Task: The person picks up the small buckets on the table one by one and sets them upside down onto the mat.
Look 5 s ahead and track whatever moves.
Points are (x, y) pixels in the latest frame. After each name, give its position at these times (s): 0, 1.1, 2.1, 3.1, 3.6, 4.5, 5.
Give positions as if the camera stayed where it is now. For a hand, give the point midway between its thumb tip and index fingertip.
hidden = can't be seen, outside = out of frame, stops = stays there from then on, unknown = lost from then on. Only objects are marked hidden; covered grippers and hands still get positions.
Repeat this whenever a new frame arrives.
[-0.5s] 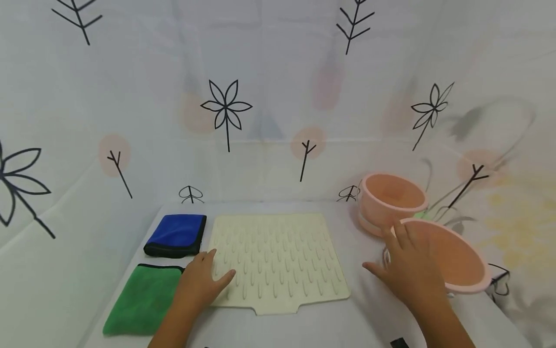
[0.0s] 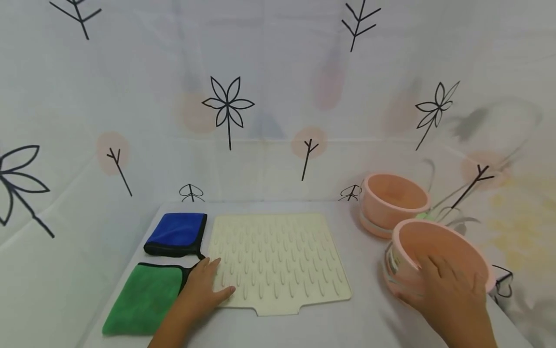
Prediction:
small pink bucket with label: (436, 261) (431, 262) (400, 247) (359, 230) (329, 230) (303, 243) (303, 244)
left hand: (234, 276) (237, 289) (237, 289) (238, 289) (237, 289) (237, 289) (236, 281)
right hand: (412, 279) (426, 293) (400, 277) (369, 260) (349, 258) (327, 268) (325, 268)

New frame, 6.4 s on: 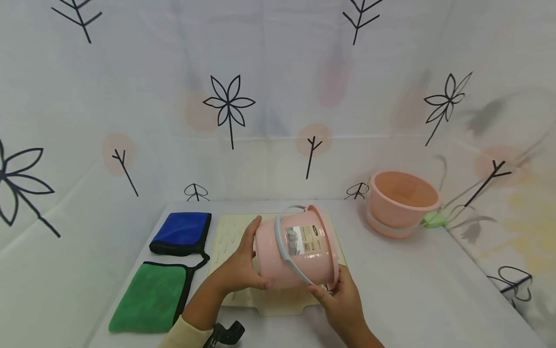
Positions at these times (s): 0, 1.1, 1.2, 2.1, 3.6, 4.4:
small pink bucket with label: (296, 248) (283, 246) (281, 246) (245, 235) (230, 238) (241, 242)
left hand: (276, 249) (267, 248) (264, 247) (228, 236) (242, 219) (265, 212)
right hand: (323, 275) (342, 265) (345, 268) (345, 284) unknown

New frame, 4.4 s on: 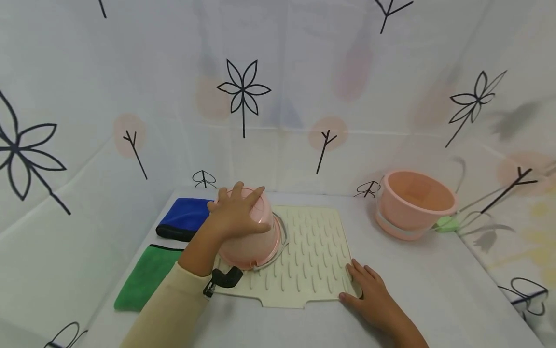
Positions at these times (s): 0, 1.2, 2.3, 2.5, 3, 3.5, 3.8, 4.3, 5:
left hand: (275, 206) (284, 205) (223, 221) (225, 234) (232, 259) (237, 276) stops

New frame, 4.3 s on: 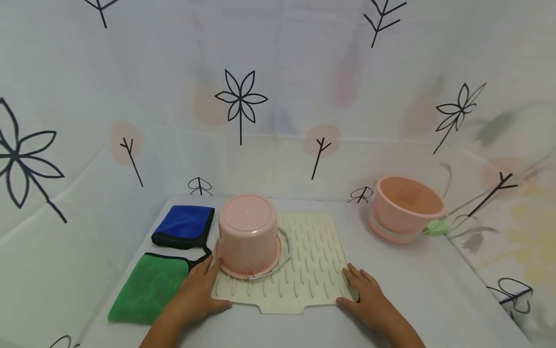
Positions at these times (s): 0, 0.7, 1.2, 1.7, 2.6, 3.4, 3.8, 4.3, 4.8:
small pink bucket: (405, 209) (405, 209) (405, 209) (406, 209) (405, 209) (401, 208) (387, 216) (365, 219) (359, 226)
right hand: (347, 286) (372, 255) (388, 223) (398, 212) (405, 224) (404, 233) (398, 241) (389, 242) (381, 243)

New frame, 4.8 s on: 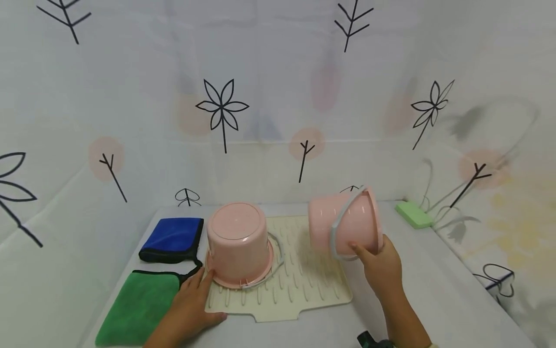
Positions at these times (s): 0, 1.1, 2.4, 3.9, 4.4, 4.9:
small pink bucket: (346, 224) (326, 238) (328, 239) (333, 237) (325, 221) (322, 223)
left hand: (228, 294) (226, 286) (297, 248) (319, 244) (314, 228) (313, 224)
right hand: (369, 240) (348, 254) (351, 252) (352, 252) (342, 282) (341, 284)

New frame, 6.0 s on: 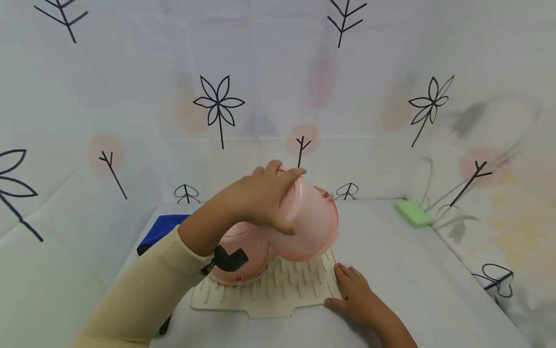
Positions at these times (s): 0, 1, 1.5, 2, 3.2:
small pink bucket: (305, 218) (309, 226) (310, 237) (303, 235) (303, 236)
left hand: (311, 200) (331, 213) (345, 232) (342, 224) (338, 216)

